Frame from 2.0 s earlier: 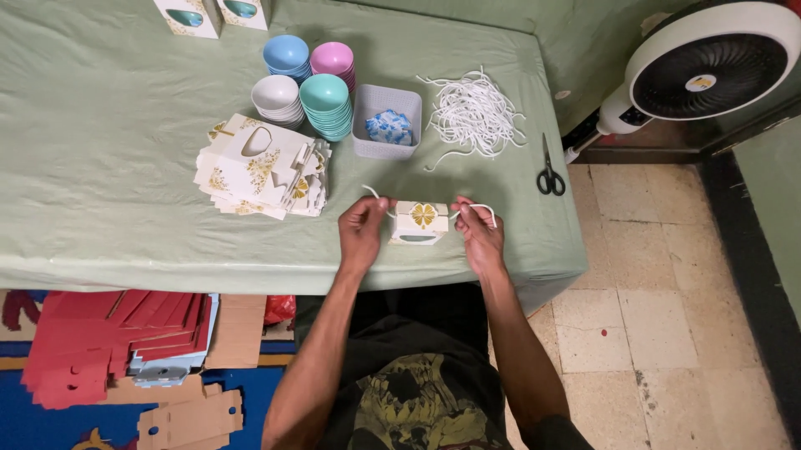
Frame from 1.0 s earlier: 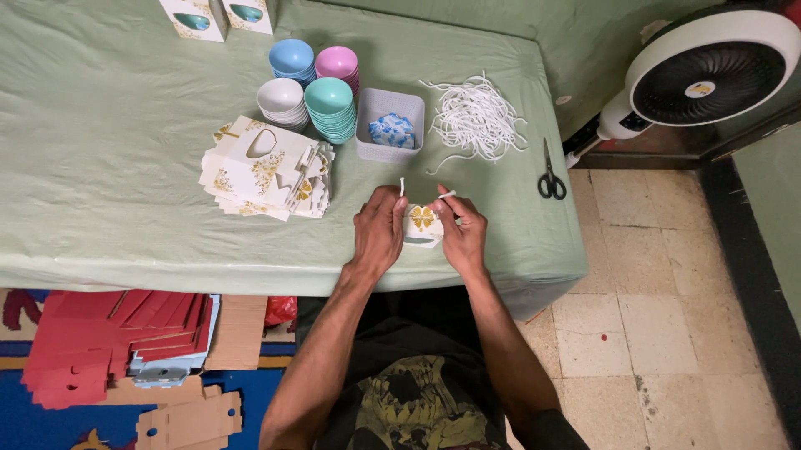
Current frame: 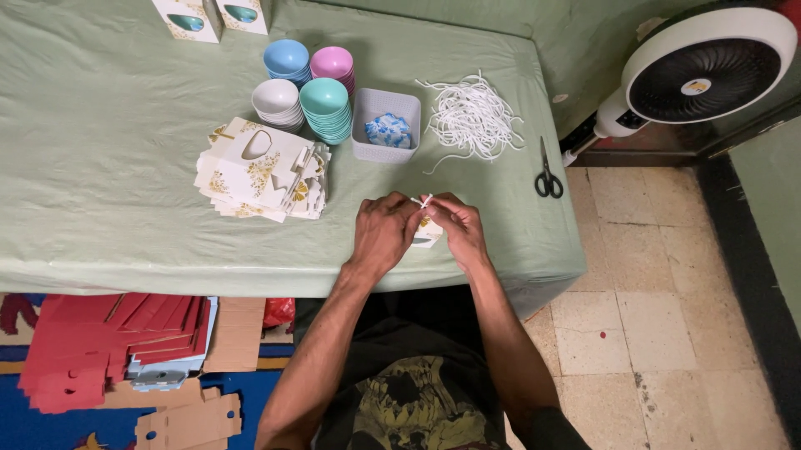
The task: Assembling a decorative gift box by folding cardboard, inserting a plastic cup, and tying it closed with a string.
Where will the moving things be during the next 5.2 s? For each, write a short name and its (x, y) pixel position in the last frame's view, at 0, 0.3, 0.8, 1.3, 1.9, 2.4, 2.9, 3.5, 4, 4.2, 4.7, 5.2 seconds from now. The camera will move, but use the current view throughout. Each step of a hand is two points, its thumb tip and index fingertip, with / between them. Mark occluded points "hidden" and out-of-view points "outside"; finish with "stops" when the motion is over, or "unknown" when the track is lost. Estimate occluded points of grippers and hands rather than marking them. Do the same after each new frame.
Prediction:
left hand: (424, 210)/(418, 218) (422, 214)/(417, 208) (421, 207)/(420, 202) (422, 210)/(423, 210) (422, 202)/(415, 202) (418, 200)/(412, 203) (416, 200)/(411, 202) (409, 199)/(408, 201) (404, 196)/(404, 200) (407, 199)/(405, 201) (417, 204)/(418, 201) (415, 202)/(412, 182)

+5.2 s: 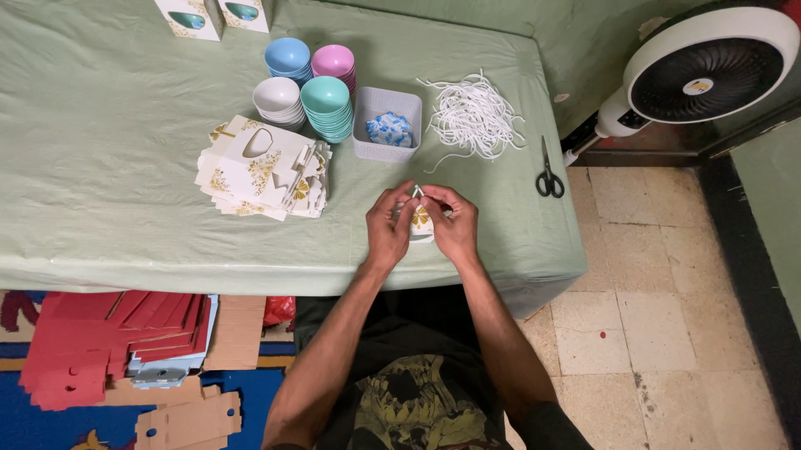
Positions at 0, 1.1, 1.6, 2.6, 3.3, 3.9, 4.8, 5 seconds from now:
left hand: (415, 200)/(412, 181) (424, 203)/(417, 196) (425, 201)/(420, 198) (419, 200)/(413, 202) (415, 196)/(410, 201) (406, 190)/(405, 199) (386, 187)/(387, 176) (381, 204)/(383, 192)
right hand: (423, 200)/(423, 187) (426, 200)/(425, 195) (424, 204)/(419, 198) (416, 212)/(418, 199) (417, 203)/(419, 203) (421, 204)/(423, 203) (447, 214)/(453, 185) (436, 232)/(449, 184)

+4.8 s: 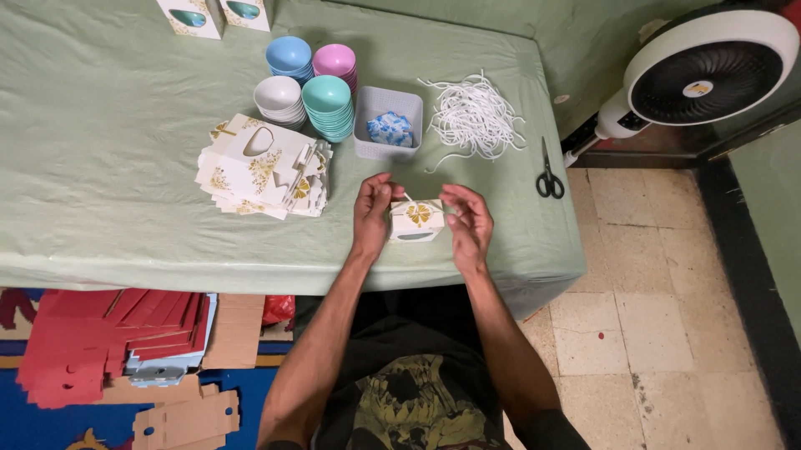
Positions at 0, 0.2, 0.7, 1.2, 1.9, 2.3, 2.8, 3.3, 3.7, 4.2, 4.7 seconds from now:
assembled white and gold gift box: (416, 220) (416, 220) (414, 217) (413, 212) (411, 212) (403, 196) (383, 176) (384, 167) (354, 121) (292, 40) (247, 20)
white string: (416, 206) (415, 206) (414, 199) (410, 178) (408, 178) (399, 164) (376, 150) (382, 135) (358, 90) (301, 7) outside
left hand: (387, 187)/(388, 175) (381, 203)/(384, 191) (385, 230)/(391, 201) (387, 213)/(390, 195) (390, 212)/(387, 197) (380, 200)/(380, 184) (370, 196)/(357, 172) (370, 199)/(350, 174) (340, 164)/(321, 126) (284, 86)/(265, 65) (244, 78)/(226, 52)
right hand: (448, 214)/(454, 185) (437, 231)/(450, 183) (418, 240)/(427, 213) (425, 233)/(426, 214) (424, 232)/(426, 217) (419, 222)/(421, 205) (407, 204)/(405, 190) (401, 201)/(400, 180) (370, 168)/(377, 132) (315, 86)/(328, 53) (284, 51)/(289, 8)

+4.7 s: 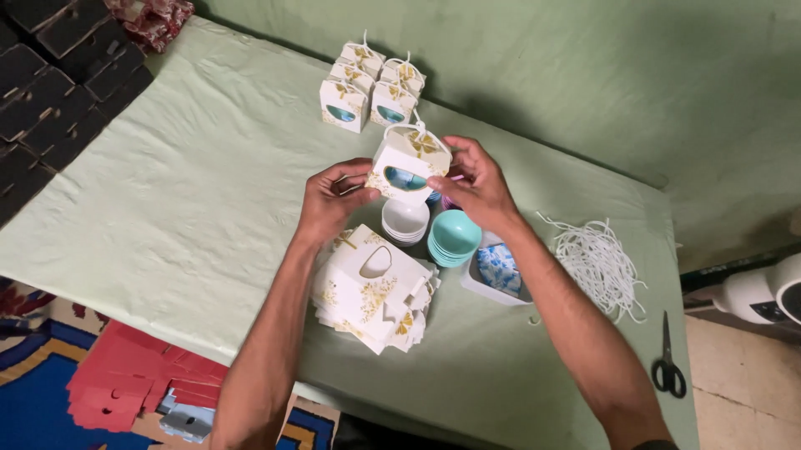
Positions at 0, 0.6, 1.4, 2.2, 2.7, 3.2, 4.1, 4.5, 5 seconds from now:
assembled white and gold gift box: (411, 164) (397, 105) (387, 114) (383, 110) (380, 108) (375, 101) (411, 133) stops
white string: (419, 127) (397, 70) (384, 82) (380, 77) (376, 75) (370, 66) (428, 115) stops
white and gold cardboard box blank: (373, 285) (373, 285) (373, 285) (373, 285) (373, 285) (373, 285) (382, 270) (366, 267) (422, 305)
left hand: (379, 194)/(369, 166) (311, 171)/(316, 163) (329, 186)/(330, 179) (329, 186)/(330, 179) (327, 186)/(329, 178) (327, 185)/(328, 177) (320, 231)/(322, 223) (310, 250)/(313, 238) (384, 326)/(351, 293)
right hand: (430, 185)/(445, 141) (421, 122)/(430, 92) (408, 130)/(414, 110) (402, 120)/(407, 102) (401, 117)/(405, 102) (401, 113)/(416, 72) (374, 317)/(392, 255) (367, 316)/(385, 244) (417, 330)/(442, 274)

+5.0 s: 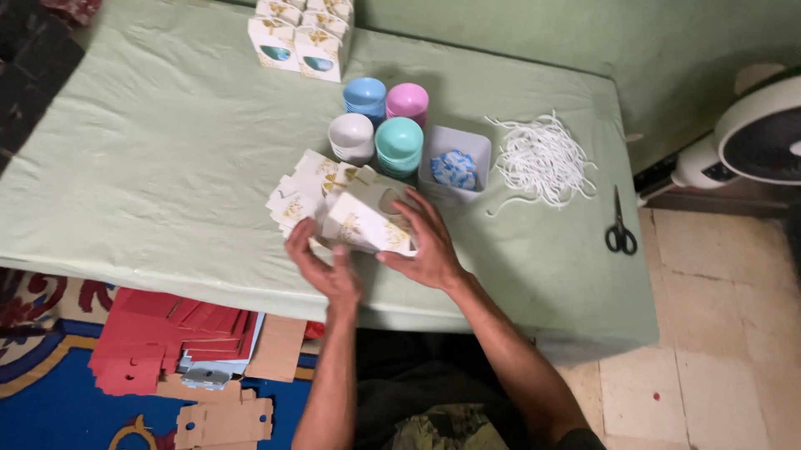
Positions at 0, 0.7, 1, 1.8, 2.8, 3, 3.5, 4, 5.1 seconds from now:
white and gold cardboard box blank: (373, 221) (457, 251) (467, 249) (493, 259) (493, 259) (493, 259) (485, 261) (484, 261) (491, 258)
white and gold cardboard box blank: (350, 185) (350, 185) (388, 207) (404, 201) (346, 203) stops
left hand: (344, 248)/(313, 225) (446, 254)/(439, 231) (416, 236)/(396, 203) (340, 196)/(305, 175) (283, 197)/(273, 191) (296, 228)/(269, 222) (462, 280)/(449, 249) (458, 267)/(448, 248) (455, 425)/(449, 421)
right hand: (379, 255)/(396, 200) (443, 280)/(472, 240) (458, 270)/(483, 244) (419, 233)/(409, 212) (424, 256)/(439, 229) (483, 266)/(513, 241) (481, 275)/(507, 251) (506, 271)/(508, 255) (505, 285)/(508, 260)

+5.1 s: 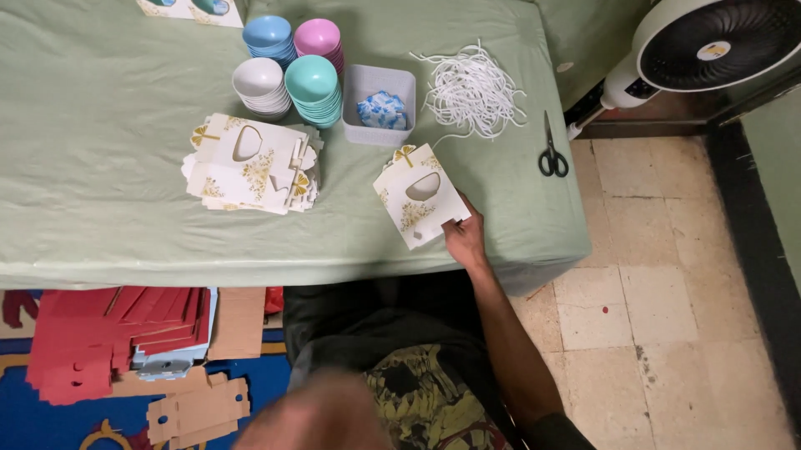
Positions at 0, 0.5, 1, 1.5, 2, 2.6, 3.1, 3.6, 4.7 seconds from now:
white and gold cardboard box blank: (419, 195) (416, 195) (426, 196) (423, 209) (424, 210) (398, 184) (411, 203) (396, 191) (407, 199)
left hand: (404, 364)/(401, 361) (398, 432)/(399, 418) (431, 300)/(443, 251) (400, 237)/(453, 185) (424, 240)/(426, 172) (424, 224)/(379, 157) (428, 237)/(386, 171) (416, 235)/(381, 155) (404, 232)/(394, 189)
right hand: (444, 220)/(443, 194) (437, 214)/(439, 190) (449, 219)/(449, 195) (441, 215)/(440, 202) (464, 199)/(451, 180) (428, 205)/(419, 185) (429, 215)/(426, 183) (422, 202)/(420, 175) (432, 217)/(426, 181)

